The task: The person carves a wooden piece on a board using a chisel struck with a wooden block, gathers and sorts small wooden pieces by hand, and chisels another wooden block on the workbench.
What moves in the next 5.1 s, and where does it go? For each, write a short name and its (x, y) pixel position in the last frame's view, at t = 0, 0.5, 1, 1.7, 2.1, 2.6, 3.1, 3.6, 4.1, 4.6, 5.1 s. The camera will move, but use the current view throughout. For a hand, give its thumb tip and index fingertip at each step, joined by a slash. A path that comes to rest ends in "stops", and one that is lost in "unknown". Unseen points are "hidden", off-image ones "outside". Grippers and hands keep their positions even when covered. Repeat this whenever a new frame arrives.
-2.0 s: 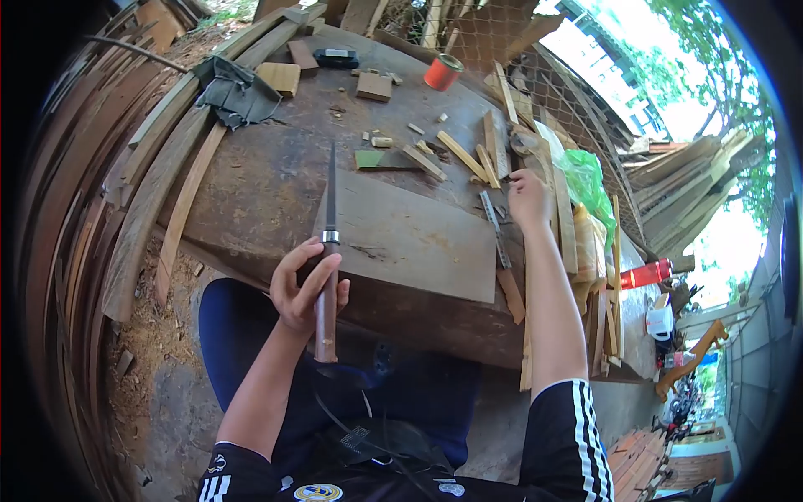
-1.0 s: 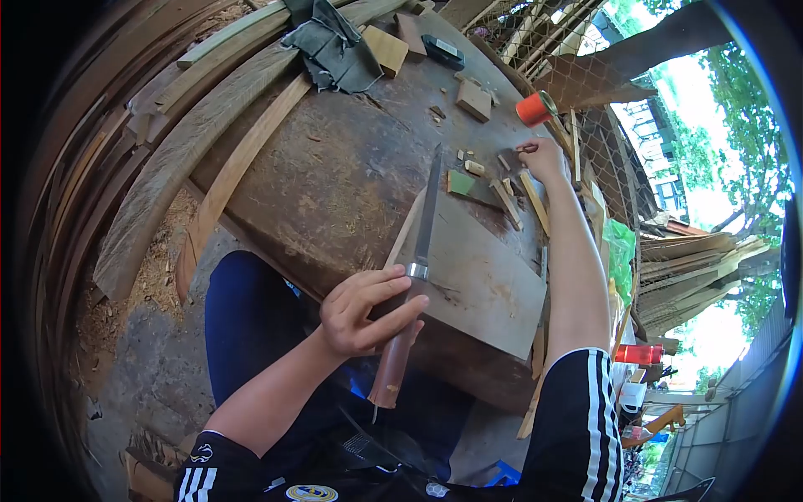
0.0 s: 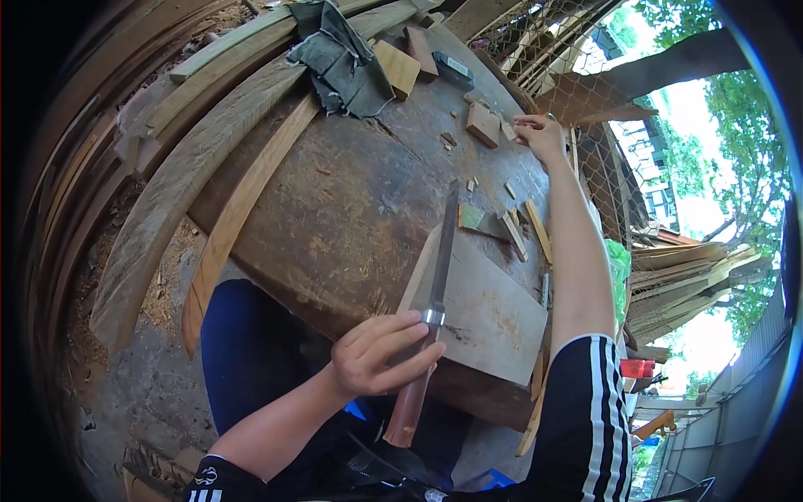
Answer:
square brown wooden block: (483, 124) (482, 123) (434, 156) stops
left hand: (429, 358)/(439, 348) (431, 357)/(439, 351) (420, 350)/(438, 347) (425, 352)/(440, 349) (420, 350)/(439, 349) (422, 361)/(434, 349) (407, 358)/(445, 341) (413, 184)/(417, 163) (505, 201)/(503, 193) (473, 180)/(475, 172) (512, 196)/(514, 192)
right hand: (515, 127)/(512, 118) (493, 108)/(500, 113) (505, 120)/(523, 116) (472, 101)/(481, 104) (574, 149)/(561, 146) (759, 335)/(756, 280) (703, 453)/(713, 422) (538, 375)/(553, 361) (540, 379)/(550, 367) (541, 383)/(546, 377) (537, 385)/(542, 382)

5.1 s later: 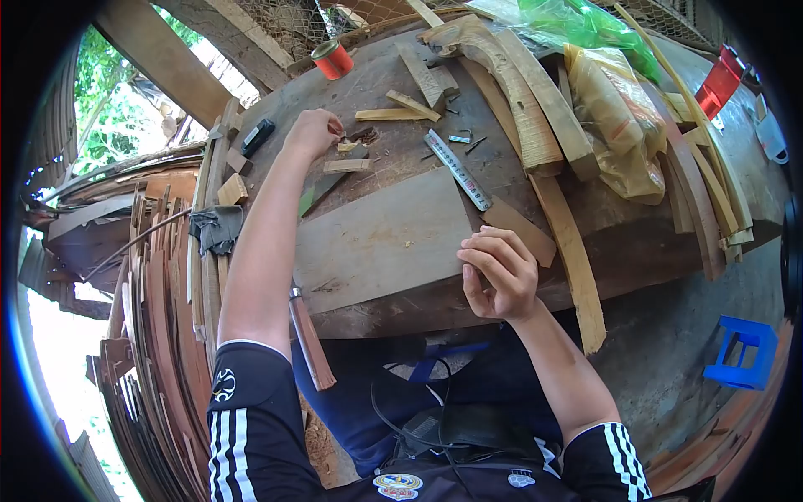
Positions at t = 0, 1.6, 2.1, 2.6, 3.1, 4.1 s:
left hand: (336, 137)/(338, 131) (430, 225)/(407, 176) (237, 254)/(245, 239) (253, 249)/(271, 245) stops
right hand: (470, 262)/(468, 255) (513, 164)/(496, 159) unknown

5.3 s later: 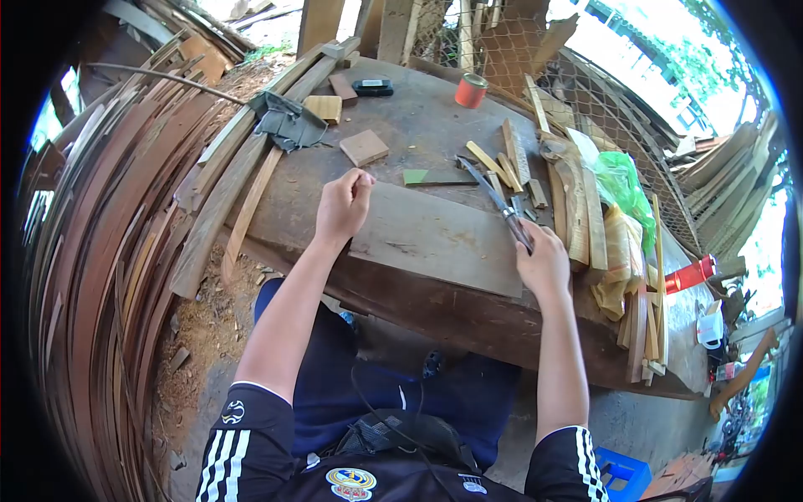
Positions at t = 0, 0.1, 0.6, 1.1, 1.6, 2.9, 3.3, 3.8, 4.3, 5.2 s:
square brown wooden block: (364, 148) (364, 148) (364, 148) (376, 146) (381, 152) (397, 154) (398, 155) (397, 154) (397, 154) (389, 160)
left hand: (365, 174)/(369, 183) (366, 175)/(368, 184) (370, 170)/(363, 191) (392, 164)/(372, 132) (391, 165)/(373, 137) (410, 164)/(384, 149) (410, 163)/(384, 149) (410, 164)/(383, 150) (409, 163)/(382, 150) (226, 220)/(163, 128)

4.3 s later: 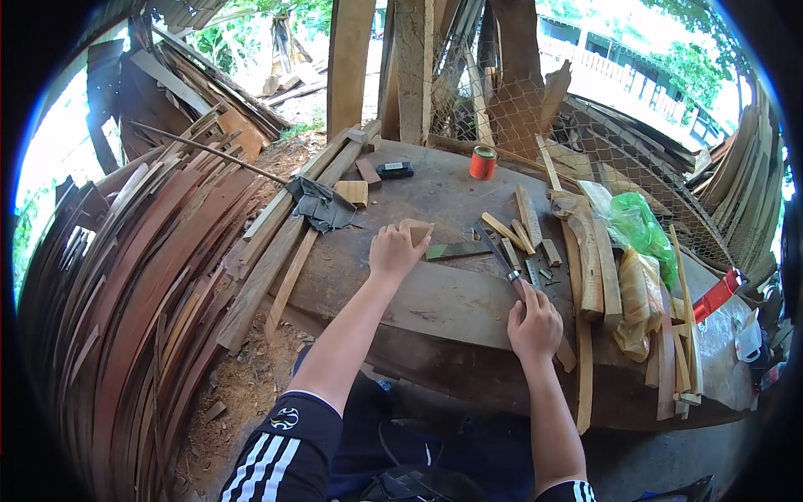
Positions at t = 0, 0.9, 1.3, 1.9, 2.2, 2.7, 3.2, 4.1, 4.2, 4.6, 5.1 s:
left hand: (427, 239)/(404, 229) (273, 284)/(234, 227) unknown
right hand: (521, 304)/(527, 282) (518, 303)/(522, 278) (518, 301)/(521, 278) (461, 270)/(461, 248) (439, 277)/(438, 258) (439, 279)/(439, 262) (439, 279)/(440, 266) unknown

